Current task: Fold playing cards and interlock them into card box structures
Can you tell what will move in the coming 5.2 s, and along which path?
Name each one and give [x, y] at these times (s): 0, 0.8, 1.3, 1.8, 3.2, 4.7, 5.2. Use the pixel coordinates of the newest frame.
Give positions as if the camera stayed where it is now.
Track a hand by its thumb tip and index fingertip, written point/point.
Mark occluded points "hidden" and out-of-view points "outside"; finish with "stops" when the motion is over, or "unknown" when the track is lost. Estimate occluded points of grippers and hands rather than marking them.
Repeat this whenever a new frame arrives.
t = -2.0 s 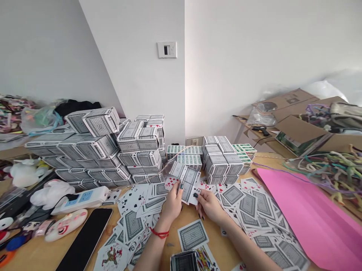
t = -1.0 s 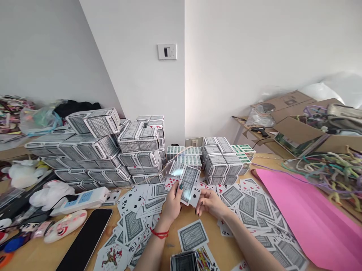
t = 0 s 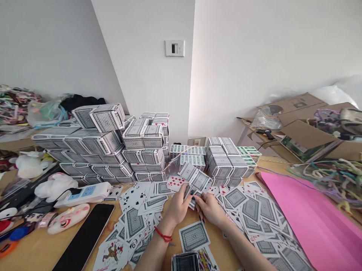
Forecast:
interlocked folded card structure: [195, 181] [194, 180] [192, 181] [189, 179] [191, 207] [183, 203] [184, 207]
ten of diamonds playing card: [194, 236] [194, 236] [194, 236] [190, 238] [207, 196] [207, 187] [207, 192]
left hand: [191, 194]/[193, 186] [196, 200]/[195, 190] [191, 196]/[190, 184] [178, 185]/[178, 184] [176, 193]/[193, 189] [184, 194]/[187, 188] [188, 197]/[191, 194]
right hand: [193, 195]/[199, 210] [196, 193]/[196, 204] [197, 199]/[195, 196] [192, 252]/[183, 219] [204, 188]/[204, 190] [215, 185]/[209, 183] [215, 188]/[207, 188]

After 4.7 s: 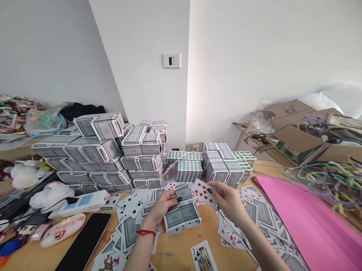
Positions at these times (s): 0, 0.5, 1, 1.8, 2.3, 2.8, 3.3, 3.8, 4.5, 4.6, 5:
interlocked folded card structure: [182, 210] [182, 214] [182, 217] [183, 213] [183, 214] [183, 213] [182, 209] [181, 209] [186, 214] stops
ten of diamonds playing card: [205, 193] [205, 198] [206, 202] [199, 197] stops
left hand: [182, 200]/[185, 195] [186, 204]/[189, 201] [187, 205]/[190, 207] [186, 200]/[189, 202] [185, 201]/[187, 204] [180, 197]/[181, 193] [179, 195]/[181, 192] [180, 197]/[182, 194] [185, 200]/[183, 199] [185, 200]/[183, 199] [185, 202]/[184, 202]
right hand: [212, 190]/[206, 188] [212, 193]/[205, 193] [212, 198]/[205, 198] [206, 198]/[209, 206] [202, 199]/[208, 206] [202, 195]/[206, 203] [203, 194]/[203, 201] [202, 195]/[203, 202] [204, 192]/[206, 202] [203, 193]/[205, 202] [202, 194]/[206, 206]

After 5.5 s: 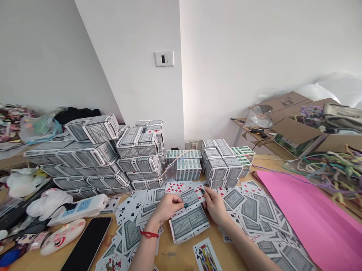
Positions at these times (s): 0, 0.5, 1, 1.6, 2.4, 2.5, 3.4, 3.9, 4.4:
interlocked folded card structure: [189, 216] [185, 210] [185, 211] [189, 217] [185, 219] [185, 219] [177, 207] [181, 191] [181, 187]
ten of diamonds playing card: [199, 194] [198, 192] [197, 193] [196, 190] [195, 192] [195, 192] [193, 208] [193, 214] [203, 189]
left hand: [186, 205]/[184, 210] [183, 197]/[182, 197] [182, 194]/[180, 193] [179, 194]/[181, 192] [188, 204]/[180, 207] unknown
right hand: [203, 190]/[200, 193] [200, 190]/[203, 198] [199, 191]/[203, 198] [201, 187]/[202, 195] [199, 191]/[206, 205] [199, 191]/[206, 204] [201, 198]/[201, 207] [200, 205]/[197, 210] [210, 189]/[206, 189]

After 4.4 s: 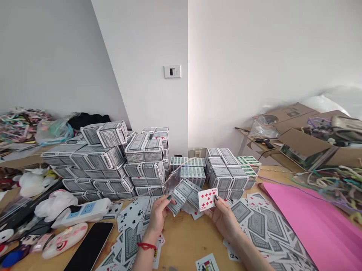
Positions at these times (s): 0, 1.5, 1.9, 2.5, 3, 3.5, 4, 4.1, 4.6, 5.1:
interlocked folded card structure: [184, 195] [182, 192] [183, 192] [184, 195] [187, 195] [195, 199] [197, 199] [197, 198] [201, 196] [201, 195]
ten of diamonds playing card: [208, 199] [199, 205] [198, 205] [197, 205] [198, 207] [200, 211] [200, 210] [200, 209] hidden hidden
left hand: [172, 200]/[172, 204] [178, 198]/[179, 194] [178, 198]/[178, 190] [180, 198]/[180, 194] [184, 199]/[184, 194] [189, 202]/[189, 198] [191, 202]/[192, 199] [192, 204]/[192, 197] [189, 205]/[187, 203] [191, 207]/[189, 211]
right hand: [215, 199]/[210, 198] [202, 214]/[206, 222] [201, 210]/[206, 217] [201, 210]/[207, 216] [201, 211]/[208, 216] [199, 213]/[206, 219] [200, 215]/[203, 220] [201, 212]/[204, 220] [203, 209]/[207, 217] [204, 207]/[206, 215]

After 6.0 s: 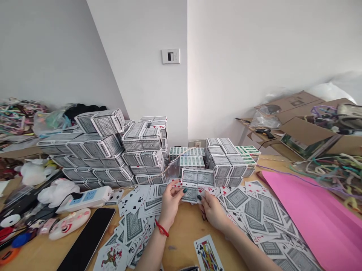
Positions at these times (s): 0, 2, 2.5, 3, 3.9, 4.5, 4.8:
interlocked folded card structure: [197, 183] [190, 182] [200, 189] [197, 186] [193, 180] [187, 186] [196, 188]
left hand: [184, 190]/[182, 184] [191, 194]/[189, 184] [198, 202]/[196, 189] [196, 197]/[197, 194] [193, 189]/[196, 190] [170, 190]/[186, 179] [157, 180]/[183, 174]
right hand: [199, 197]/[202, 203] [200, 197]/[198, 201] [194, 208]/[198, 212] [193, 202]/[194, 210] [191, 200]/[192, 199] [201, 193]/[200, 193] [205, 190]/[207, 195]

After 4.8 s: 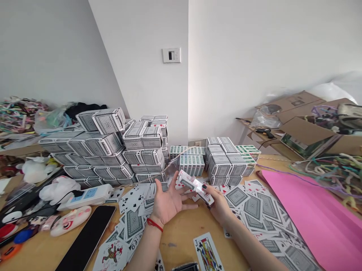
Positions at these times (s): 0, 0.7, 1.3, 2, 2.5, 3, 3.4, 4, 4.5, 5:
interlocked folded card structure: [195, 187] [192, 189] [181, 185] [175, 181] [175, 181] [175, 181] [174, 181] [173, 181] [175, 182] hidden
red diamonds playing card: hidden hidden hidden [193, 197] [195, 196] [196, 198] [194, 197] [195, 194] [196, 193] [199, 192]
left hand: [157, 179]/[182, 172] [170, 179]/[180, 178] [178, 188]/[177, 179] [169, 182]/[170, 178] [168, 182]/[169, 178] [168, 182]/[168, 177] [168, 182]/[168, 178] [177, 186]/[169, 175] [179, 186]/[170, 175] unknown
right hand: [205, 188]/[206, 193] [211, 183]/[203, 183] [196, 199]/[198, 184] [200, 195]/[198, 191] [203, 204]/[202, 206] [205, 208]/[200, 205] [203, 204]/[197, 203] [202, 196]/[196, 192] [202, 193]/[197, 191] [205, 189]/[203, 193]

